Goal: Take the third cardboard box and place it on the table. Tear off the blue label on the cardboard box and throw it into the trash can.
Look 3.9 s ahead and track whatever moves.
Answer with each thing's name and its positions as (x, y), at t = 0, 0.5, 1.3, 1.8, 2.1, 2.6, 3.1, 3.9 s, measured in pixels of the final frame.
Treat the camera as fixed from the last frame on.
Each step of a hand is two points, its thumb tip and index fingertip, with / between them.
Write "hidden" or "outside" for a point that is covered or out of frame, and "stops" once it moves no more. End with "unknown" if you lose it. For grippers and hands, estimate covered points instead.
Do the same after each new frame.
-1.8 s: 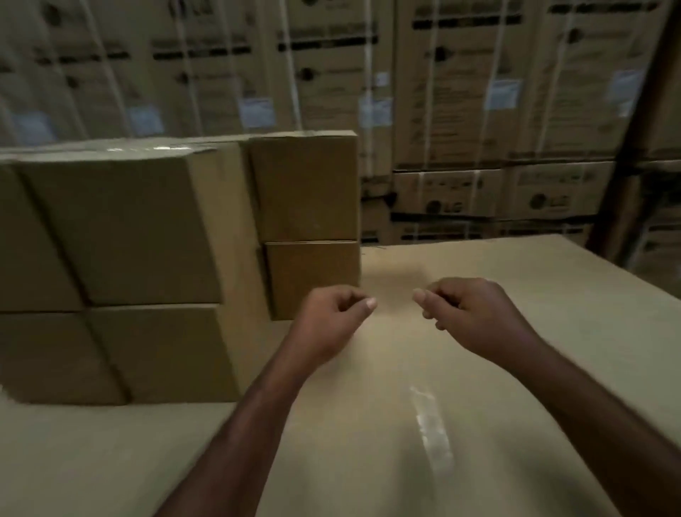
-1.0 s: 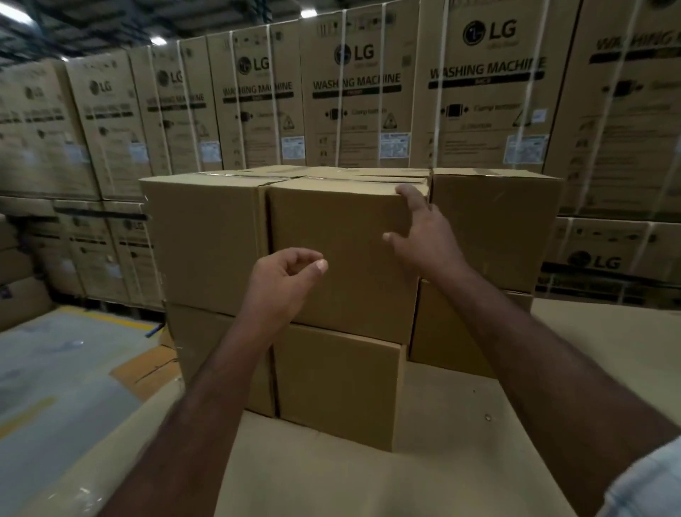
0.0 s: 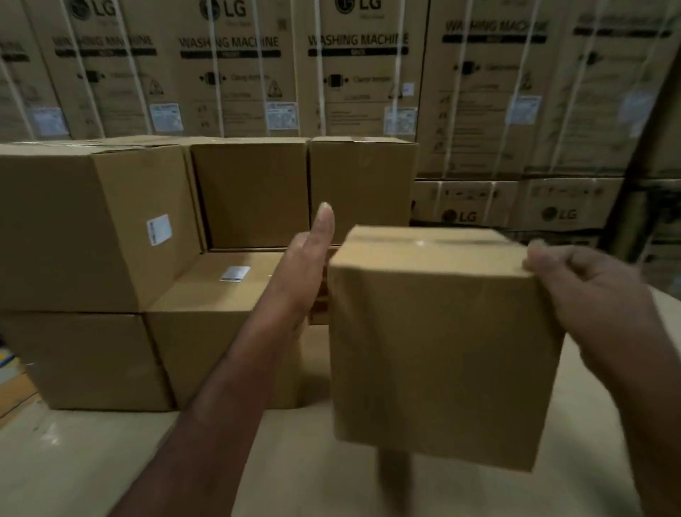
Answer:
cardboard box: (442, 346) (478, 423) (460, 361) (464, 363) (449, 375) (478, 420) (474, 425) (480, 416)
blue label with clear tape: hidden hidden (438, 300) (443, 315) (424, 327) (447, 368) (447, 368) (445, 360)
left hand: (336, 199)/(347, 241) (397, 331)/(382, 334) (372, 373)/(376, 342) (394, 315)/(382, 315) (398, 303)/(377, 311) (420, 313)/(431, 313) (407, 319)/(427, 312) (400, 322)/(405, 314)
right hand: (532, 244)/(523, 260) (547, 357)/(553, 354) (526, 367)/(533, 382) (523, 339)/(521, 322) (475, 359)/(487, 359) (488, 314)/(470, 311) (480, 334)/(458, 334) (434, 326)/(439, 330)

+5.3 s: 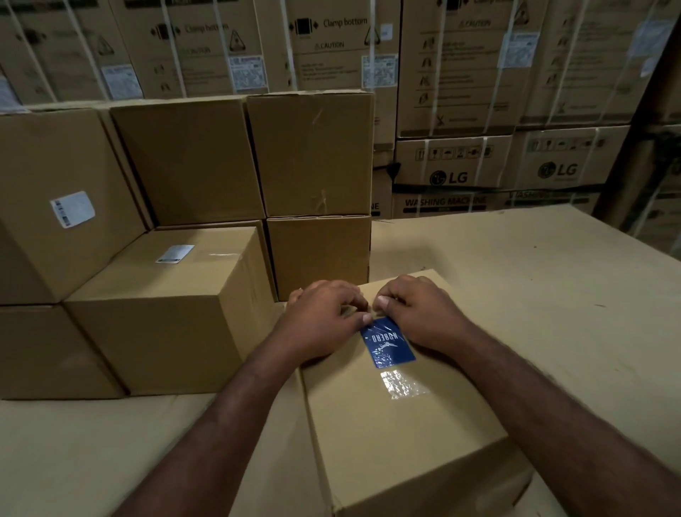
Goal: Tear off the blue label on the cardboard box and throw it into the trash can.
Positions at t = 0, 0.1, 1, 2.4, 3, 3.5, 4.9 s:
blue label with clear tape: (387, 341) (388, 342) (388, 336) (393, 335) (371, 229) (358, 256) (351, 256)
left hand: (370, 312)/(370, 303) (375, 316)/(371, 308) (375, 305)/(369, 304) (404, 326)/(399, 323) (369, 227)/(366, 218) (359, 248)/(355, 243) (348, 244)/(340, 242)
right hand: (378, 298)/(373, 305) (379, 309)/(376, 313) (379, 287)/(383, 272) (400, 370)/(394, 327) (438, 324)/(441, 287) (378, 353)/(395, 349) (405, 382)/(425, 372)

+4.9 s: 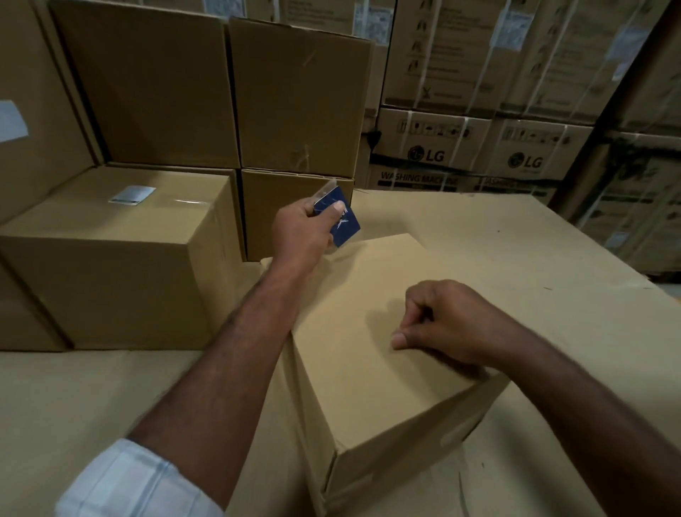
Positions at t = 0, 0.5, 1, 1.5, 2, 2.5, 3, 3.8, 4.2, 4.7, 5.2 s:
right hand: (388, 345)/(408, 336) (331, 304)/(332, 269) (307, 376)/(321, 298) (442, 300)/(416, 299) (432, 308)/(411, 318) (403, 297)/(409, 300) (408, 293)/(410, 297) (408, 298)/(404, 306) (413, 297)/(409, 310) (411, 296)/(422, 273) (423, 290)/(413, 286)

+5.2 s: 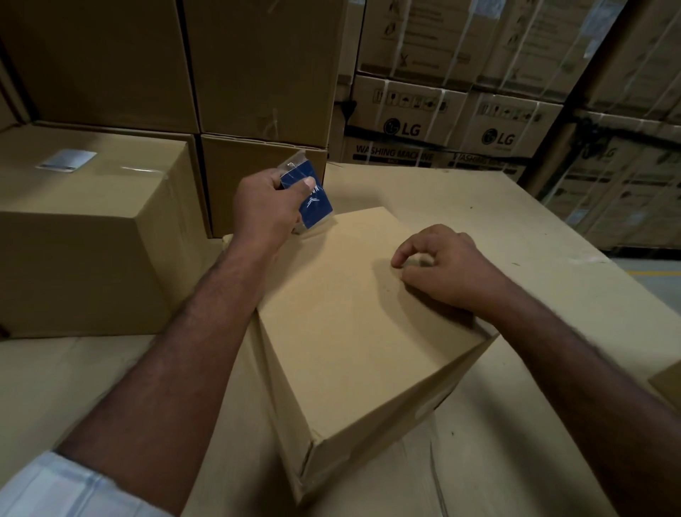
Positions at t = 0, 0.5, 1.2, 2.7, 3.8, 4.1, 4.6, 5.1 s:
blue label with clear tape: (308, 194) (308, 194) (307, 195) (308, 195) (310, 195) (311, 195) (310, 195) (323, 195)
left hand: (306, 176)/(302, 173) (306, 176)/(300, 172) (306, 175)/(302, 175) (308, 176)/(303, 177) (307, 177)/(301, 174) (310, 178)/(303, 174) (312, 177)/(308, 176) (330, 181)/(324, 186)
right hand: (400, 267)/(389, 263) (385, 279)/(382, 270) (401, 296)/(390, 302) (397, 287)/(404, 257) (391, 274)/(397, 276) (388, 269)/(396, 273) (316, 353)/(305, 298) (438, 302)/(496, 281)

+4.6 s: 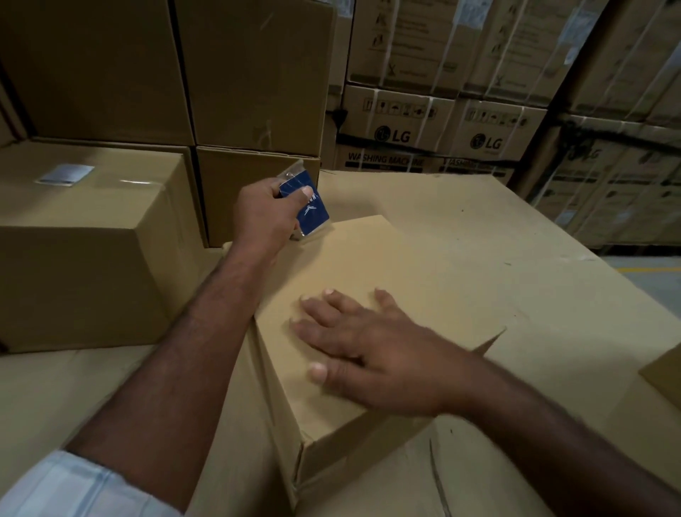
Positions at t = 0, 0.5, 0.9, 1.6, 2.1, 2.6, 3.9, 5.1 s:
cardboard box: (351, 352) (342, 351) (373, 357) outside hidden outside outside outside
blue label with clear tape: (304, 203) (317, 202) (381, 229) outside hidden hidden outside hidden
left hand: (305, 185)/(302, 184) (323, 188)/(318, 194) (388, 222)/(381, 230) outside unknown
right hand: (315, 352)/(303, 301) (430, 300)/(485, 279) (481, 349)/(580, 338) unknown

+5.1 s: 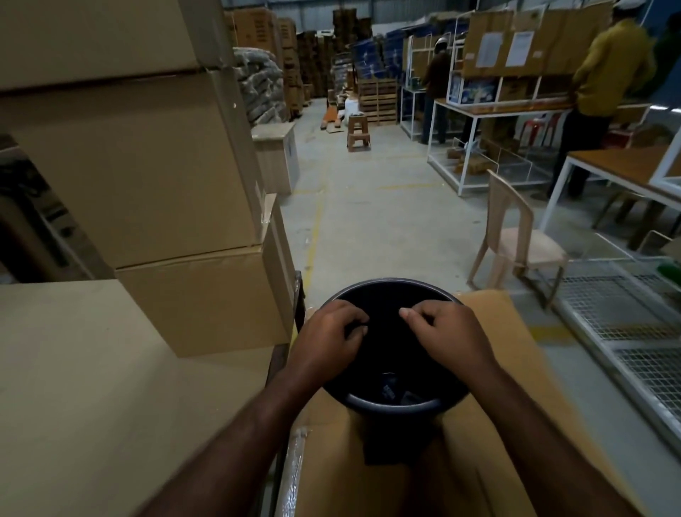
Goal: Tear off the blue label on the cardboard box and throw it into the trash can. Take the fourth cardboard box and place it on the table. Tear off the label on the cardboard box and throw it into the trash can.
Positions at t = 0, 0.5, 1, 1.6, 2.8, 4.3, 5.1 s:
left hand: (364, 324)/(367, 317) (266, 348)/(270, 351) outside unknown
right hand: (404, 308)/(408, 326) (312, 302)/(313, 315) outside unknown

